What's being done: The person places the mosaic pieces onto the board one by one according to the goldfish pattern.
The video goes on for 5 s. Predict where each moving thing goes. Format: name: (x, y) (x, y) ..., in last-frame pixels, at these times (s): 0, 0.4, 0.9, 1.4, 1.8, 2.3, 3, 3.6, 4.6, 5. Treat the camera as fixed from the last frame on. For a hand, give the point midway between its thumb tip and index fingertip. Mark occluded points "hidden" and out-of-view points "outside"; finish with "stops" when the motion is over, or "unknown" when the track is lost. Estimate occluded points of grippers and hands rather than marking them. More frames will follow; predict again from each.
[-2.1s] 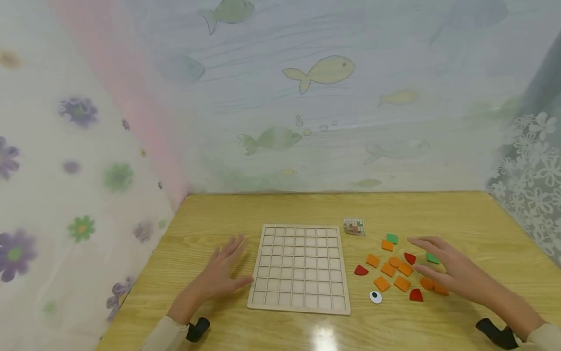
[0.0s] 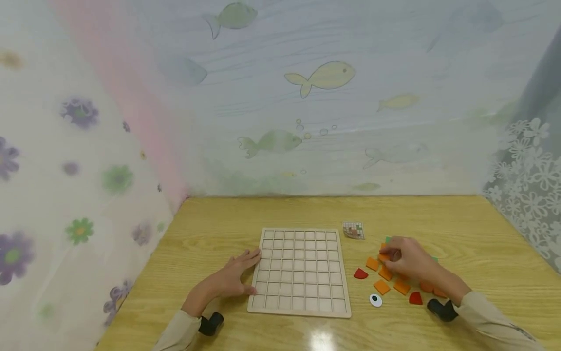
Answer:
orange round mosaic piece: (384, 257) (368, 254) (340, 253) (318, 253) (300, 252) (284, 251) (270, 253) stops
right hand: (379, 259) (363, 255) (335, 254) (313, 254) (295, 252) (279, 253) (265, 254) (261, 254) (277, 261) (301, 260)

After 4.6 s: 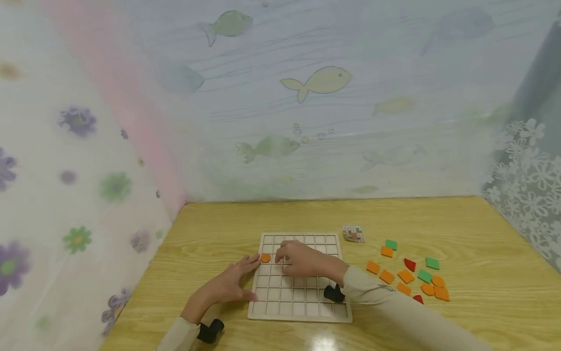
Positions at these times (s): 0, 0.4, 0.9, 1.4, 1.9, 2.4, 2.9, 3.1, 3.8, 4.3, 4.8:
orange round mosaic piece: (428, 290) (428, 290) (428, 290) (428, 290) (428, 290) (428, 290) (429, 290) (428, 290) (418, 283) (416, 282) (399, 274)
right hand: (276, 266) (301, 265) (342, 261) (376, 265) (399, 271) (417, 280) (423, 291) (422, 293) (410, 284) (409, 283) (393, 275)

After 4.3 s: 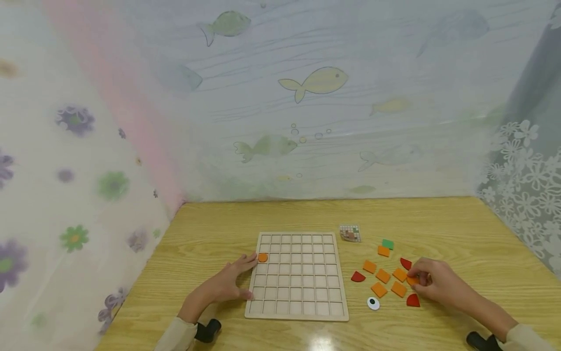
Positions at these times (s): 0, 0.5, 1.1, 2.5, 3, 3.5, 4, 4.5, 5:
orange round mosaic piece: (412, 281) (394, 273) (364, 274) (303, 276) (285, 279) (270, 279) (259, 281) stops
right hand: (405, 282) (389, 274) (358, 274) (297, 278) (280, 281) (264, 280) (255, 282) (259, 280) (280, 281)

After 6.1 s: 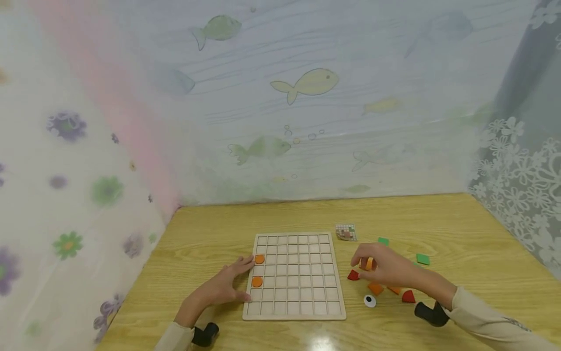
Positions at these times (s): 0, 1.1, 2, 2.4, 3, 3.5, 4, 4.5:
orange round mosaic piece: hidden hidden (427, 277) (426, 276) (421, 274) (394, 270) (361, 270) (336, 275)
right hand: (352, 270) (411, 272) (422, 279) (421, 279) (415, 274) (391, 270) (356, 270) (331, 275)

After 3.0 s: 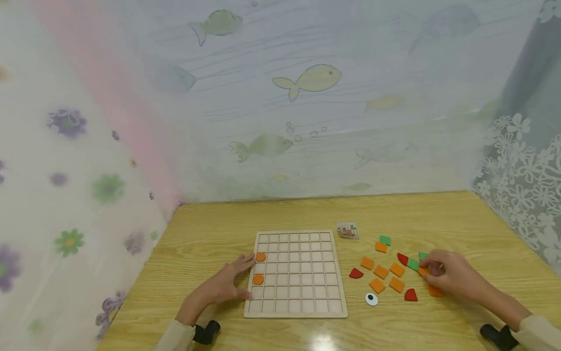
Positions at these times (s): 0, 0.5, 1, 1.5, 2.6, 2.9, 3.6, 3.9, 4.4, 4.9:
orange round mosaic piece: (423, 272) (396, 268) (363, 268) (337, 273) (292, 284) (282, 286) (270, 291) stops
right hand: (417, 272) (393, 268) (358, 269) (333, 273) (288, 287) (278, 288) (265, 294) (265, 293) (284, 286) (318, 280)

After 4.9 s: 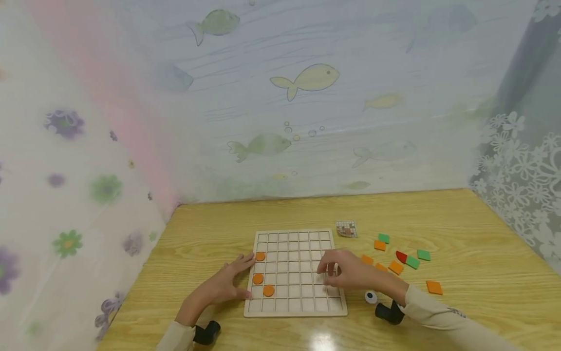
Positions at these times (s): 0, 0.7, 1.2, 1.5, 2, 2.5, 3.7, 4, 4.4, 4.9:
red quarter-circle mosaic piece: (410, 293) (410, 293) (410, 293) (410, 293) (410, 293) (409, 295) (385, 273) (371, 269) (355, 264) (340, 259)
right hand: (318, 278) (360, 262) (381, 263) (390, 269) (403, 285) (405, 297) (382, 274) (368, 270) (352, 265) (338, 260)

